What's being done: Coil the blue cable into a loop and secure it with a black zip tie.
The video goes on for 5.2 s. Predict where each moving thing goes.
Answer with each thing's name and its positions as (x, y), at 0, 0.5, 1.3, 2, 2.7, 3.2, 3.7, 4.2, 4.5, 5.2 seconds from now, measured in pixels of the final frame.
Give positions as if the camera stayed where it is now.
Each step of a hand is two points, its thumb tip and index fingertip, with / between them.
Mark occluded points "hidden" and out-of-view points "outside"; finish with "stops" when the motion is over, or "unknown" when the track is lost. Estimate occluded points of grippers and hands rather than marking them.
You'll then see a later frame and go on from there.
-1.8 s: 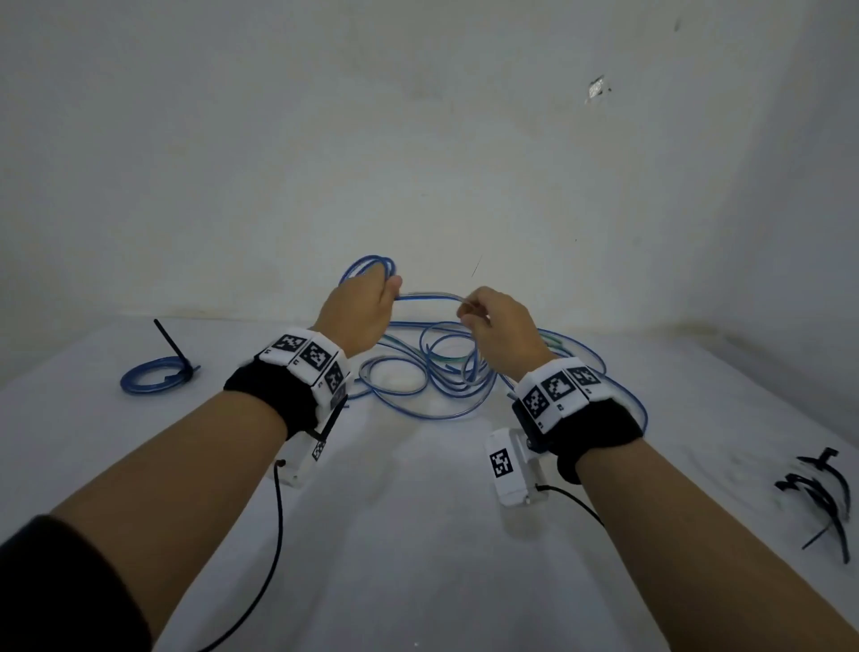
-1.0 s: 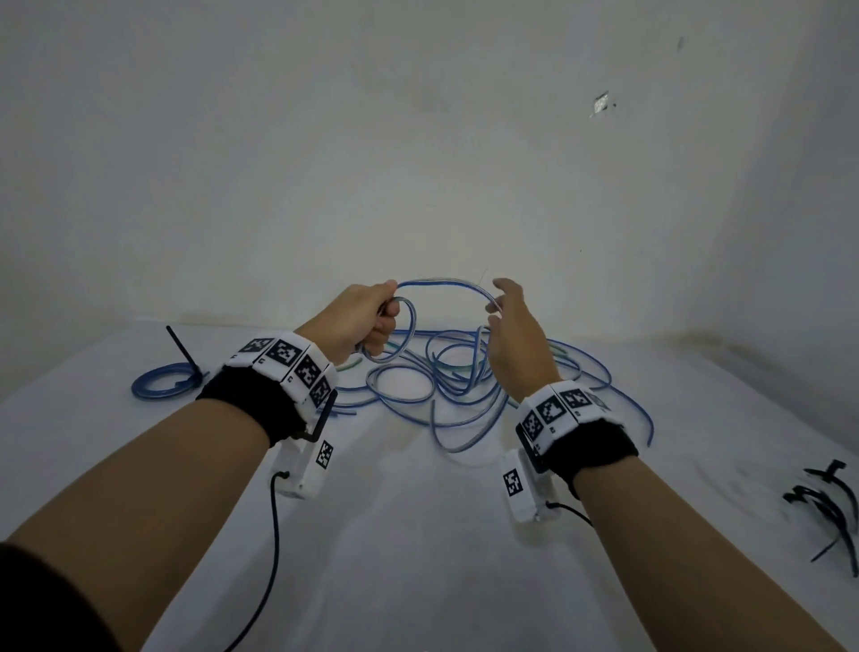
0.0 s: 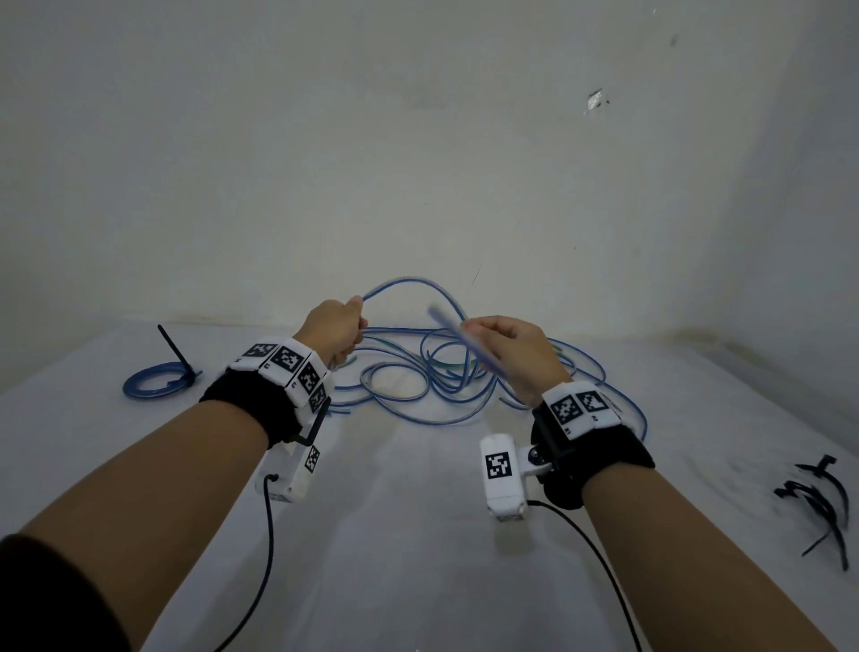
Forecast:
blue cable: (400, 282) (410, 331) (398, 291) (385, 300) (386, 308) (421, 359) (407, 326) (407, 312) (410, 316) (426, 356)
left hand: (357, 297)/(363, 328) (409, 324)/(395, 346) (369, 251)/(377, 270) (383, 260)/(394, 269) (383, 300)/(396, 310) (442, 340)/(421, 361) (389, 276)/(393, 304) (379, 267)/(401, 292) (387, 275)/(406, 296) (400, 266)/(414, 343)
right hand: (473, 328)/(464, 329) (483, 318)/(483, 305) (451, 341)/(454, 334) (437, 391)/(411, 407) (435, 314)/(438, 314) (452, 307)/(462, 298) (432, 354)/(436, 349) (426, 352)/(414, 344) (425, 352)/(418, 352) (440, 320)/(428, 331)

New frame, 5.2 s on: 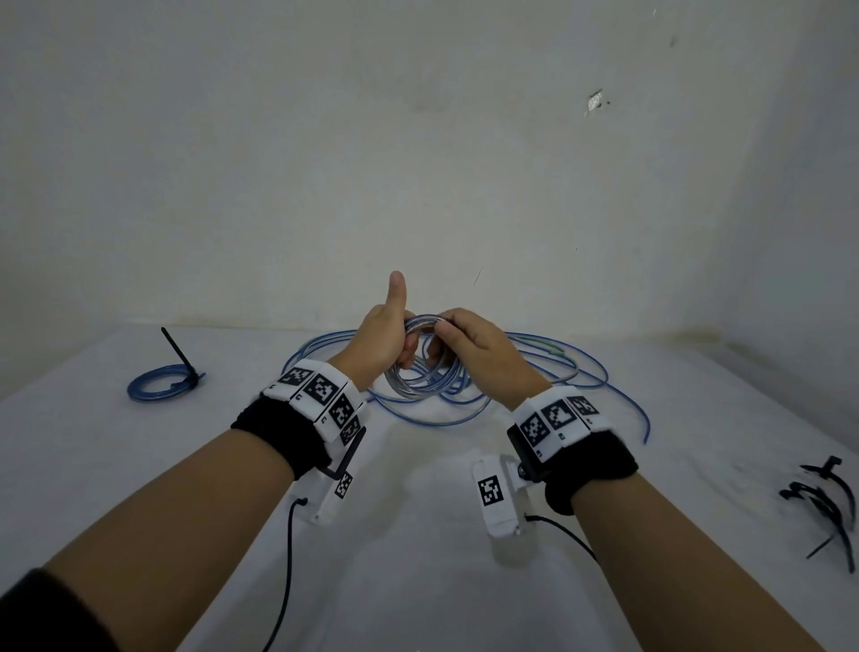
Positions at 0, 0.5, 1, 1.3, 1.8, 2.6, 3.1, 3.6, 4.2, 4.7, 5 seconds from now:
blue cable: (424, 356) (459, 342) (472, 330) (474, 337) (470, 362) (493, 356) (535, 368) (578, 394) (600, 389) (699, 400) (787, 427)
left hand: (397, 267)/(412, 343) (376, 287)/(419, 337) (438, 303)/(453, 324) (453, 312)/(462, 333) (466, 345)/(461, 356) (492, 330)/(498, 321) (528, 329)/(530, 350) (576, 353)/(583, 341) (598, 348)/(598, 349) (698, 351)/(705, 360) (778, 377)/(794, 385)
right hand: (438, 321)/(426, 331) (490, 314)/(482, 326) (499, 316)/(491, 322) (496, 316)/(490, 323) (481, 343)/(466, 299) (511, 328)/(503, 301) (554, 331)/(541, 304) (580, 339)/(572, 341) (617, 347)/(604, 343) (718, 365)/(720, 356) (824, 386)/(805, 379)

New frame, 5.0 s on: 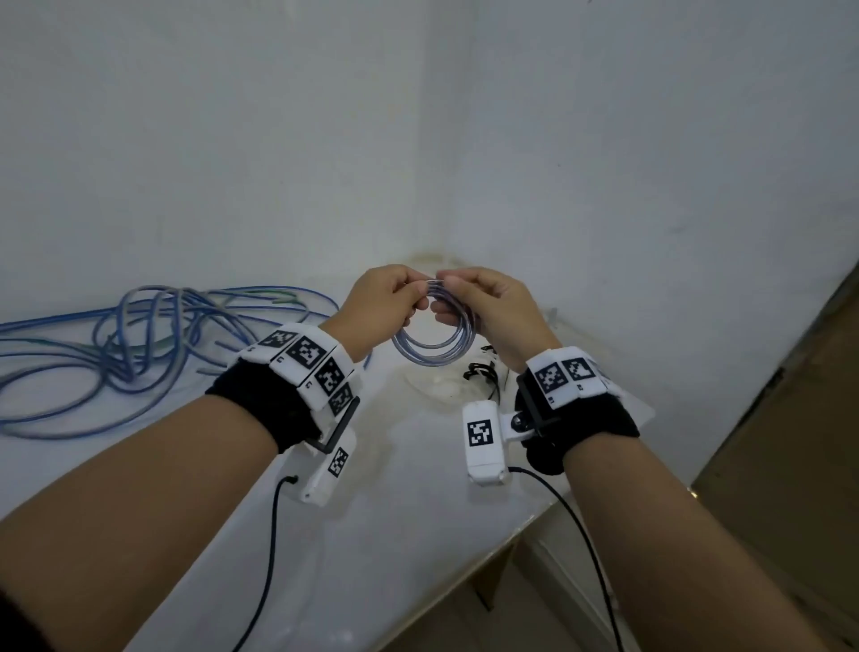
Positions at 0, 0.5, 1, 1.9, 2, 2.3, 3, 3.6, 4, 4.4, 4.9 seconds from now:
blue cable: (434, 325) (428, 305) (412, 303) (259, 311) (236, 323) (188, 350) (150, 360) (93, 346) (105, 354) (92, 363) (77, 347)
black zip tie: hidden (486, 375) (484, 344) (331, 321) (299, 328) (226, 330) (137, 304) (121, 319) (100, 284) (97, 291) (81, 292)
left hand: (420, 283)/(434, 287) (412, 266)/(424, 269) (396, 265)/(407, 265) (242, 258)/(262, 256) (223, 268)/(244, 266) (181, 291)/(207, 297) (125, 306)/(143, 319) (57, 283)/(99, 293) (63, 298)/(58, 299) (67, 303)/(76, 312) (54, 276)/(52, 283)
right hand: (448, 283)/(439, 280) (514, 346)/(489, 330) (490, 325)/(488, 323) (333, 273)/(329, 268) (296, 271)/(292, 270) (208, 280)/(210, 283) (161, 324)/(121, 293) (125, 313)/(116, 322) (106, 288)/(91, 279) (90, 290)/(76, 292) (90, 283)/(79, 313)

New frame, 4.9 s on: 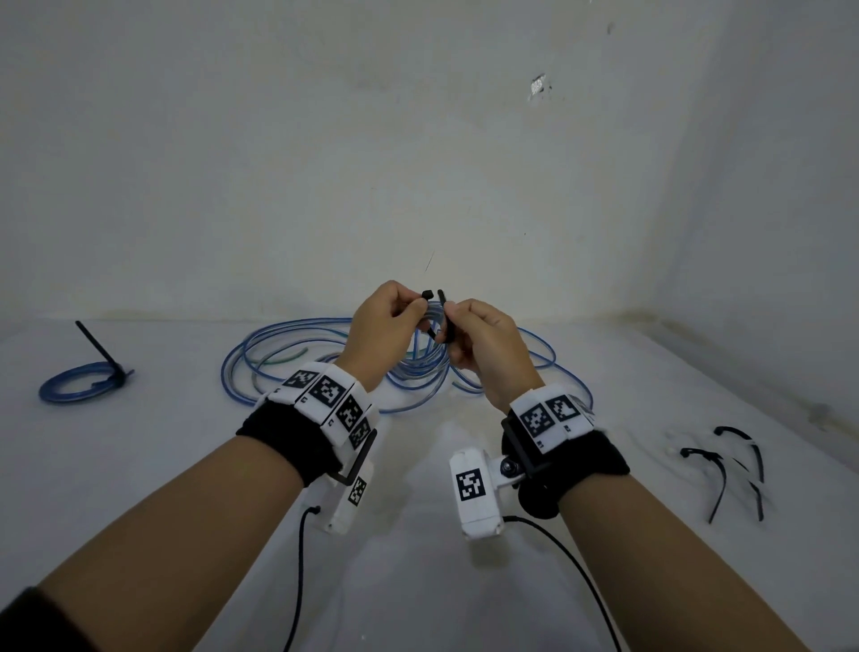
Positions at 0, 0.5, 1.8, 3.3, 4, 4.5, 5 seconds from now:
blue cable: (421, 350) (417, 354) (407, 374) (403, 373) (403, 371) (399, 373) (342, 327)
black zip tie: (440, 312) (430, 318) (422, 318) (424, 304) (420, 301) (412, 302) (338, 271)
left hand: (419, 297)/(421, 302) (415, 300)/(420, 305) (406, 321)/(415, 327) (397, 323)/(401, 327) (403, 330)/(405, 329) (396, 331)/(397, 335) (318, 280)/(306, 299)
right hand: (447, 307)/(443, 327) (439, 316)/(435, 335) (445, 288)/(445, 291) (413, 309)/(417, 310) (410, 302)/(418, 314) (403, 305)/(411, 317) (339, 308)/(344, 314)

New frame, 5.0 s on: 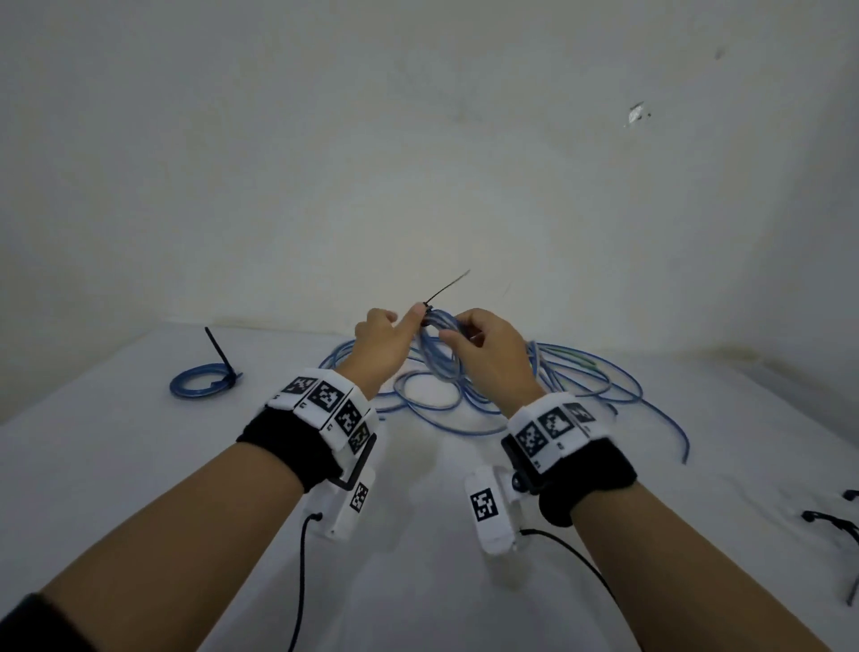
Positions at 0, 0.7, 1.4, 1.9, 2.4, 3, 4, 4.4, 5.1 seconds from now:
blue cable: (440, 347) (228, 351) (134, 407) (137, 418) (132, 420) (175, 350) (386, 347) (414, 347) (431, 357)
black zip tie: (440, 293) (234, 291) (153, 362) (157, 368) (150, 370) (171, 298) (386, 294) (411, 296) (436, 313)
left hand: (421, 301)/(405, 318) (203, 317)/(216, 329) (126, 403)/(100, 404) (124, 405)/(98, 406) (104, 408)/(97, 403) (152, 347)/(141, 341) (376, 302)/(382, 310) (403, 300)/(408, 307) (427, 312)/(427, 318)
right hand: (442, 329)/(445, 335) (255, 334)/(259, 354) (169, 395)/(176, 397) (215, 389)/(227, 378) (209, 378)/(213, 367) (225, 346)/(240, 366) (422, 313)/(411, 298) (442, 308)/(428, 304) (452, 316)/(443, 312)

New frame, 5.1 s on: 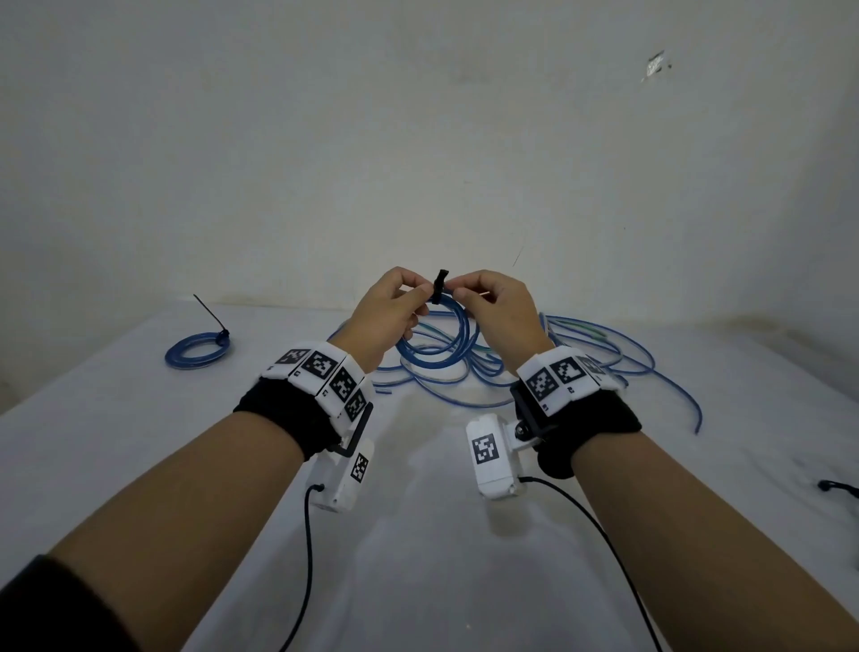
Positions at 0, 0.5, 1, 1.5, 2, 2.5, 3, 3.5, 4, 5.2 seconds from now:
black zip tie: (439, 285) (437, 288) (447, 291) (474, 294) (458, 293) (458, 275) (455, 277) (442, 280) stops
left hand: (429, 284)/(429, 290) (412, 285)/(407, 291) (429, 304)/(416, 310) (440, 311)/(431, 317) (436, 307)/(438, 306) (440, 300)/(444, 303) (436, 296)/(439, 312) (424, 293)/(436, 297) (428, 293)/(443, 290) (429, 290)/(435, 291)
right hand: (456, 288)/(446, 284) (474, 267)/(452, 276) (442, 292)/(451, 298) (451, 300)/(446, 306) (460, 295)/(447, 301) (450, 294)/(450, 297) (452, 289)/(448, 295) (454, 311)/(460, 300) (464, 293)/(460, 296) (460, 311)/(461, 298)

